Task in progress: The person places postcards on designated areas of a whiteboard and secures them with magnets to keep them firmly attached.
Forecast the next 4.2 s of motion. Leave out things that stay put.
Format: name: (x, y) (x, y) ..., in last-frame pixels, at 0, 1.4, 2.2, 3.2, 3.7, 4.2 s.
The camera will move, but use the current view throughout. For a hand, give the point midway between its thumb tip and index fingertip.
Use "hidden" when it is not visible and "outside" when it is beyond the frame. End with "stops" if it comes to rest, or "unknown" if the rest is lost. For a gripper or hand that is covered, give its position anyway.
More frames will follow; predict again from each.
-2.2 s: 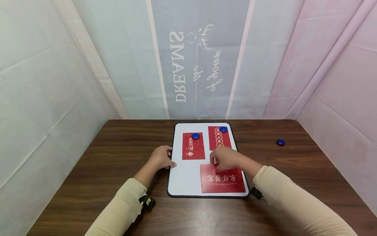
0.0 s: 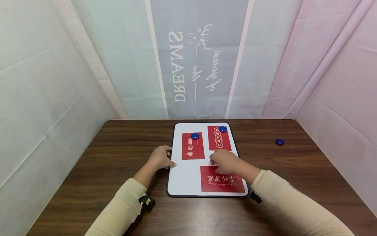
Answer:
right hand: (216, 172) (226, 165) (240, 158) (267, 148) (275, 144) (279, 141)

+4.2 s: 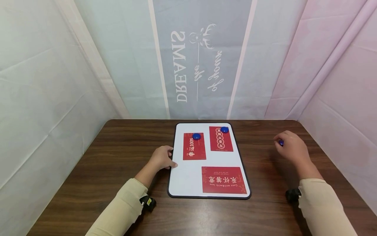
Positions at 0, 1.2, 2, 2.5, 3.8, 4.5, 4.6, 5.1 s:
round blue magnet: (282, 142) (280, 143) (278, 141) (276, 140) (266, 142) (253, 150) (251, 151) (237, 152)
right hand: (281, 142) (281, 145) (284, 144) (279, 142) (267, 144) (253, 153) (251, 155) (236, 157)

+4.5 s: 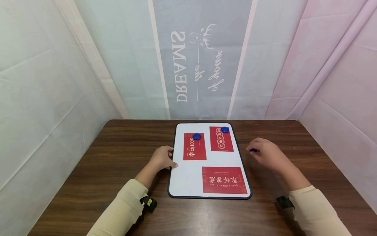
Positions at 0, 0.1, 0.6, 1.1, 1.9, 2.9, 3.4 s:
round blue magnet: (254, 150) (252, 151) (237, 152) (224, 161) (221, 164) stops
right hand: (254, 154) (251, 155) (236, 157) (222, 168) stops

